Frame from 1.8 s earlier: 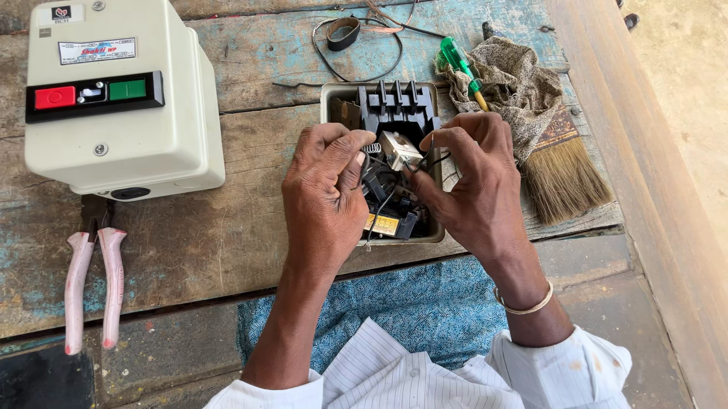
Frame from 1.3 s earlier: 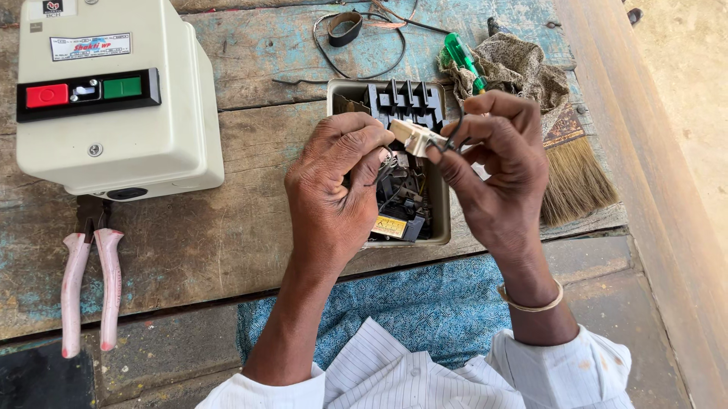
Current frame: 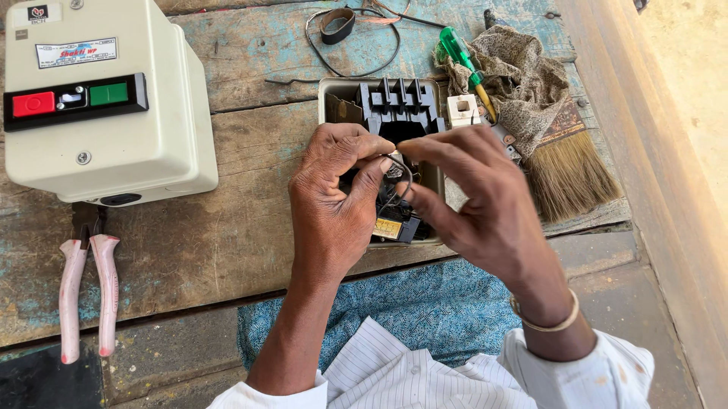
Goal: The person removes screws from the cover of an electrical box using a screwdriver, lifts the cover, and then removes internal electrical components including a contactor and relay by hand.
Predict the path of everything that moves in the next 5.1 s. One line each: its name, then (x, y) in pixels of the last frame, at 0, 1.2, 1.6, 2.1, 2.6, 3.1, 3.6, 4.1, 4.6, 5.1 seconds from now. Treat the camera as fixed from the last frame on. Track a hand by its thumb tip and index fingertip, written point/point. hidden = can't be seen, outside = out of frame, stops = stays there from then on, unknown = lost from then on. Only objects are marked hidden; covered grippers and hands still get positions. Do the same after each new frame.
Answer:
cream plastic box cover: (381, 161) (381, 161) (381, 161) (377, 162) (376, 163) (376, 165) (359, 162) (285, 161) (315, 165) (325, 167)
black contactor block: (399, 108) (399, 108) (399, 108) (397, 108) (420, 88) (462, 41) (404, 50) (401, 78) (406, 98) (420, 107)
left hand: (386, 163)/(390, 149) (388, 164)/(393, 154) (354, 178)/(356, 141) (408, 220)/(358, 130) (410, 225)/(354, 134) (407, 258)/(382, 136) (370, 251)/(348, 142) (320, 248)/(273, 143) (340, 255)/(298, 150) (351, 256)/(290, 157)
right hand: (407, 191)/(417, 145) (401, 183)/(405, 169) (416, 159)/(421, 140) (407, 131)/(407, 74) (414, 113)/(454, 84) (466, 52)/(492, 7) (416, 68)/(425, 23) (409, 113)/(408, 62) (393, 149)/(434, 80) (378, 210)/(396, 154)

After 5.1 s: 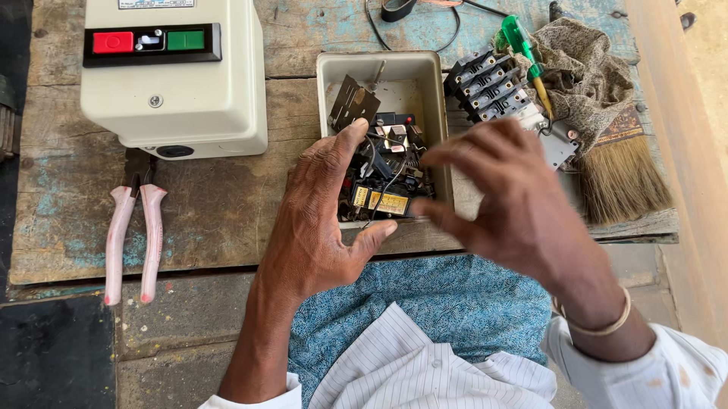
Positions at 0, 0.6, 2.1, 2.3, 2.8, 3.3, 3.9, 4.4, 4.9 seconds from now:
black relay with yellow label and red button: (379, 198) (392, 203) (479, 163) (484, 159) (502, 157) (516, 154) (508, 154) (525, 144) (571, 134)
dark gray rectangular plastic block: hidden (372, 153) (411, 178) (418, 184) (422, 179) (426, 183) (432, 177) (413, 130) (436, 145)
left hand: (397, 231)/(356, 123) (360, 181)/(349, 131) (433, 205)/(417, 148) (425, 212)/(421, 148) (412, 188)/(434, 158) (427, 174)/(454, 130) (452, 198)/(429, 143) (419, 158)/(417, 106) (453, 166)/(450, 109)
right hand: (428, 188)/(451, 133) (398, 228)/(398, 181) (530, 152)/(502, 152) (533, 144)/(522, 177) (529, 138)/(494, 151) (534, 137)/(493, 145) (544, 141)/(505, 140) (561, 137)/(523, 137) (597, 128)/(556, 128)

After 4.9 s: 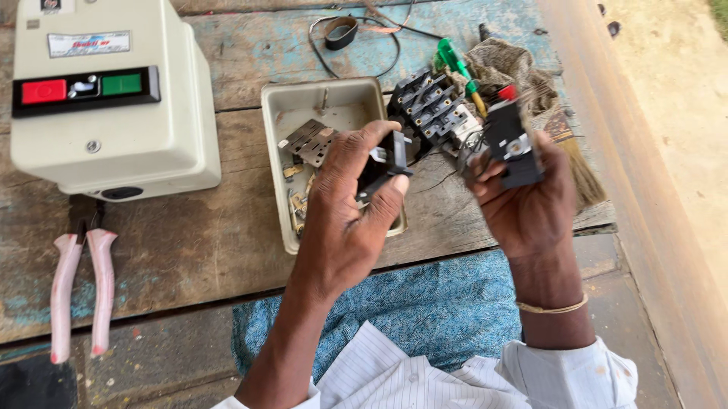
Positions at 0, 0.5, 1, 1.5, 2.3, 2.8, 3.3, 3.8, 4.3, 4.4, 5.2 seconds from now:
black relay with yellow label and red button: (513, 143) (536, 49) (504, 60) (509, 16) (411, 49) stops
dark gray rectangular plastic block: (387, 162) (491, 168) (498, 163) (491, 162) (473, 169) (475, 178) (464, 180) (451, 182) stops
thin slotted metal plate: (312, 142) (312, 142) (312, 142) (312, 142) (312, 142) (312, 142) (312, 142) (312, 142) (331, 128) (335, 127) (316, 117)
left hand: (405, 181)/(398, 128) (484, 192)/(495, 137) (492, 190)/(500, 138) (487, 188)/(489, 142) (464, 190)/(468, 143) (469, 202)/(468, 154) (466, 212)/(477, 175) (326, 171)/(326, 123) (319, 152)/(324, 127) (315, 149)/(320, 124) (307, 137)/(306, 119)
right hand: (541, 134)/(504, 137) (589, 45)/(552, 70) (543, 50)/(537, 82) (498, 39)/(531, 26) (471, 36)/(472, 27) (491, 196)/(490, 164) (485, 208)/(487, 165) (363, 179)/(364, 127) (361, 175)/(357, 117) (363, 175)/(352, 113) (356, 170)/(356, 149)

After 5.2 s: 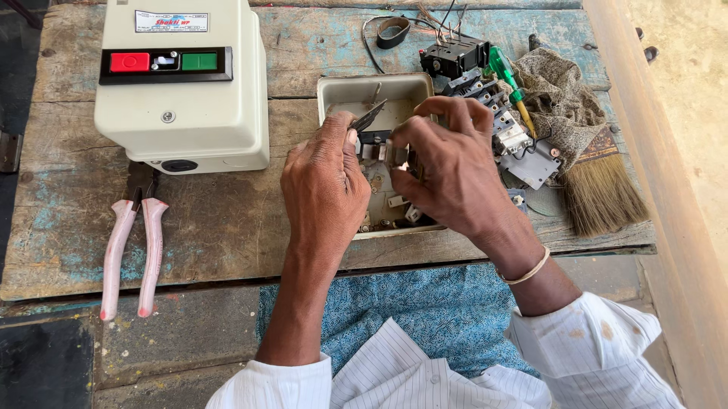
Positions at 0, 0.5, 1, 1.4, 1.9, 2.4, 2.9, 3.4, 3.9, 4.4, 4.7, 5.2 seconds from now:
thin slotted metal plate: (367, 117) (455, 164) (477, 240) (462, 217) (458, 231) (454, 245) stops
metal magnet core with copper bracket: (398, 156) (498, 149) (521, 237) (517, 214) (513, 214) (519, 216) stops
bunch of small contacts and screws: (396, 209) (396, 209) (396, 209) (396, 209) (396, 209) (396, 209) (396, 209) (396, 209) (396, 209) (375, 200) stops
left hand: (353, 137)/(355, 118) (447, 196)/(455, 167) (492, 278)/(489, 261) (487, 261)/(476, 228) (477, 255)/(475, 235) (368, 216)/(351, 179) (370, 230)/(347, 166) (368, 230)/(343, 164) (368, 227)/(356, 174) (369, 227)/(358, 183) (370, 218)/(357, 172) (363, 212)/(361, 168)
right hand: (396, 172)/(399, 151) (499, 166)/(521, 157) (518, 256)/(518, 233) (514, 239)/(523, 203) (513, 239)/(523, 206) (490, 219)/(493, 190) (412, 195)/(405, 166) (419, 187)/(410, 170) (396, 198)/(405, 176) (393, 201)/(396, 183) (386, 197)/(383, 172) (396, 197)/(385, 173)

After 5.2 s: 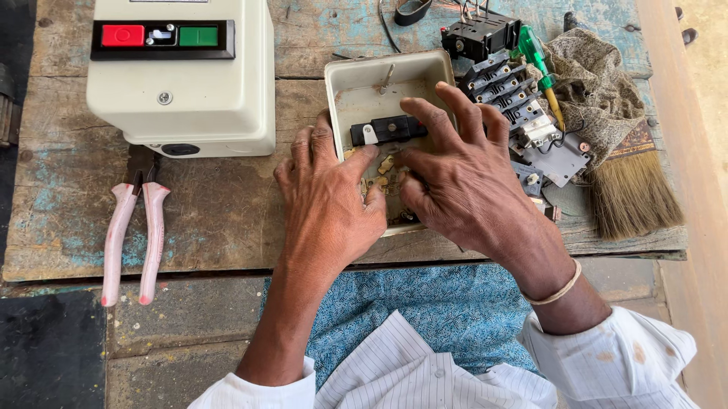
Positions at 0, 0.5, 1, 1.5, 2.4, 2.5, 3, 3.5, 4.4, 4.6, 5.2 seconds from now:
cream plastic box cover: (394, 141) (394, 141) (394, 142) (395, 140) (403, 139) (403, 141) (367, 104) (401, 107) (377, 98) (374, 96) (372, 92)
bunch of small contacts and screws: (387, 182) (391, 186) (381, 195) (368, 203) (405, 196) (405, 196) (405, 196) (405, 196) (396, 157) (394, 154) (393, 150)
left hand: (372, 197)/(372, 150) (363, 186)/(370, 134) (353, 164)/(313, 104) (337, 154)/(325, 120) (352, 158)/(346, 123) (356, 157)/(343, 102) (342, 163)/(284, 87) (362, 170)/(322, 100) (346, 151)/(329, 96) (345, 153)/(324, 96) (344, 154)/(320, 98)
right hand: (409, 183)/(398, 156) (414, 181)/(406, 160) (408, 180)/(398, 155) (376, 183)/(356, 156) (453, 183)/(438, 167) (455, 189)/(441, 164) (443, 197)/(448, 162) (409, 206)/(422, 164) (435, 197)/(416, 171) (446, 206)/(429, 176) (436, 204)/(432, 170)

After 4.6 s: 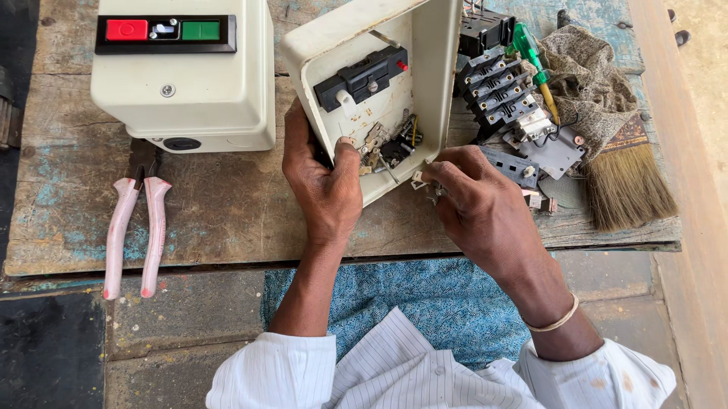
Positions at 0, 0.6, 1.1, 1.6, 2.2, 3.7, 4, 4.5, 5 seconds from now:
cream plastic box cover: (373, 91) (370, 87) (377, 94) (391, 93) (407, 87) (421, 90) (421, 89) (417, 93) (406, 87)
bunch of small contacts and screws: (392, 149) (391, 145) (385, 147) (383, 145) (388, 146) (404, 175) (395, 174) (404, 181) (414, 185)
left hand: (344, 148)/(324, 91) (343, 148)/(320, 94) (344, 159)/(317, 93) (347, 155)/(321, 90) (358, 158)/(321, 91) (368, 153)/(322, 98) (365, 152)/(322, 94) (361, 150)/(318, 95) (351, 149)/(317, 95)
right hand: (443, 201)/(426, 170) (434, 199)/(430, 165) (420, 176)/(414, 132) (419, 161)/(406, 127) (416, 166)/(401, 126) (429, 172)/(408, 141) (408, 178)/(394, 139) (424, 184)/(400, 153) (440, 175)/(414, 145)

